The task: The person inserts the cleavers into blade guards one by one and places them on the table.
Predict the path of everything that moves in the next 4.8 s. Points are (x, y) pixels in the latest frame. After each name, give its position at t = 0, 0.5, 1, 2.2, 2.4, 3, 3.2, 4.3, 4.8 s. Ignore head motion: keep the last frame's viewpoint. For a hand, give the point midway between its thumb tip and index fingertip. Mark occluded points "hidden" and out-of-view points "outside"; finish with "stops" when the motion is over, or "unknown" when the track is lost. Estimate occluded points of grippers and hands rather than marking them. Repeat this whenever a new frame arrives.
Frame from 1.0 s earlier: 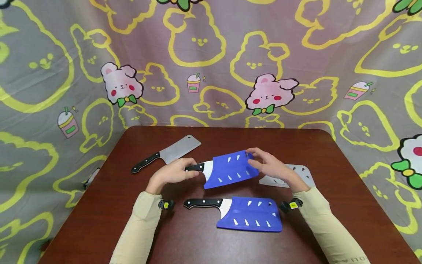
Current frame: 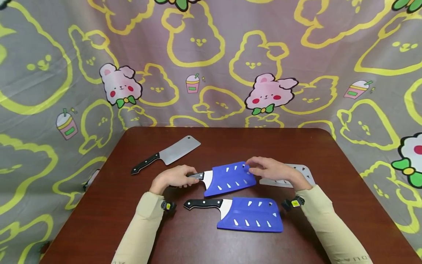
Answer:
steel cleaver with black handle: (174, 152) (174, 152) (174, 152) (175, 153) (173, 153) (185, 149) (192, 152) (205, 137) (209, 139)
translucent white blade guard: (293, 173) (293, 173) (293, 173) (287, 178) (288, 181) (282, 172) (279, 166) (277, 147) (277, 149)
left hand: (197, 181) (182, 169) (156, 162) (148, 166) (150, 171) (164, 161) (168, 158) (170, 151) (172, 150)
right hand: (248, 170) (267, 168) (283, 174) (287, 177) (288, 179) (290, 167) (289, 162) (295, 137) (299, 136)

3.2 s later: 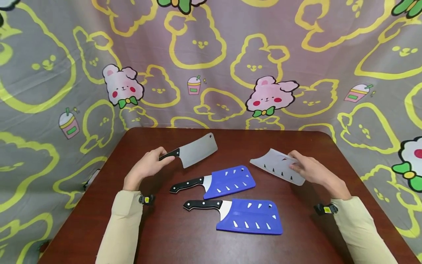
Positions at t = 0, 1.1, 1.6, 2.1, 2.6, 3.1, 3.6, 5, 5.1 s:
steel cleaver with black handle: (193, 153) (206, 137) (210, 139) (214, 141) (215, 143) (216, 141) (217, 143) (233, 170) (232, 171)
translucent white blade guard: (279, 166) (277, 146) (278, 148) (281, 154) (281, 158) (281, 156) (282, 159) (278, 167) (280, 168)
left hand: (169, 159) (171, 151) (173, 151) (172, 152) (172, 154) (172, 154) (175, 153) (192, 167) (190, 165)
right hand: (289, 164) (295, 139) (299, 138) (302, 139) (303, 140) (304, 140) (306, 140) (296, 146) (295, 145)

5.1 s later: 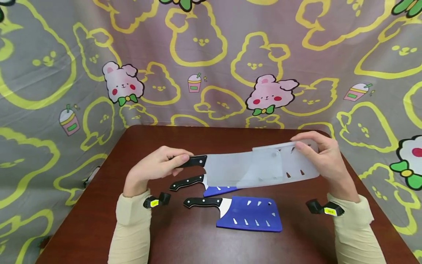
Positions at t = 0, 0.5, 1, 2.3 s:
steel cleaver with black handle: (233, 169) (242, 169) (242, 177) (258, 167)
translucent white blade guard: (282, 164) (259, 170) (257, 180) (271, 171)
left hand: (191, 163) (205, 169) (213, 172) (208, 158)
right hand: (295, 143) (269, 150) (261, 171) (271, 163)

